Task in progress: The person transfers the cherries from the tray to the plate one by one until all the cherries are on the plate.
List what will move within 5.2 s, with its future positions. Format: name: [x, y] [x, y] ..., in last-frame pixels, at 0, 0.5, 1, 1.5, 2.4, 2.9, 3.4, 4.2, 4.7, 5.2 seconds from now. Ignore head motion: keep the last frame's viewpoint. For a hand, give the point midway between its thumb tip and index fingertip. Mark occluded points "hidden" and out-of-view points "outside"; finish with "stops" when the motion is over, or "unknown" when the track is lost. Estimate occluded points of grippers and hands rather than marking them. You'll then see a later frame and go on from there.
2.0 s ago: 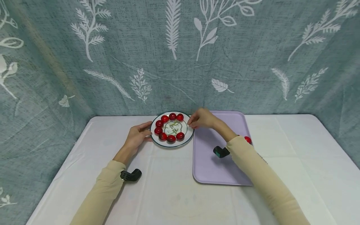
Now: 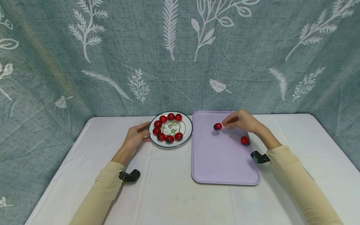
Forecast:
red cherry with stem: [218, 127] [203, 120] [187, 121] [181, 123] [177, 123] stops
red cherry with stem: [245, 141] [245, 141] [245, 141] [245, 141] [245, 141] [245, 141] [245, 141] [245, 141] [243, 140] [228, 138]
right hand: [216, 125] [203, 119] [188, 119] [182, 120] [181, 117] [191, 123] [210, 128] [222, 136] [220, 133] [213, 127]

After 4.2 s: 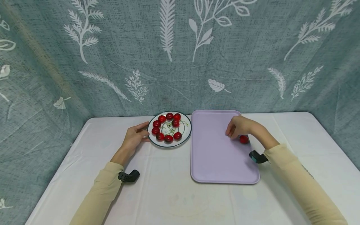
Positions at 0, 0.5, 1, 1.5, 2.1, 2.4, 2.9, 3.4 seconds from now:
red cherry with stem: [244, 139] [241, 140] [226, 138] [220, 135] [199, 123] [190, 122] [179, 126] [175, 129]
right hand: [221, 136] [219, 133] [212, 127] [207, 123] [199, 113] [193, 114] [183, 119] [178, 124]

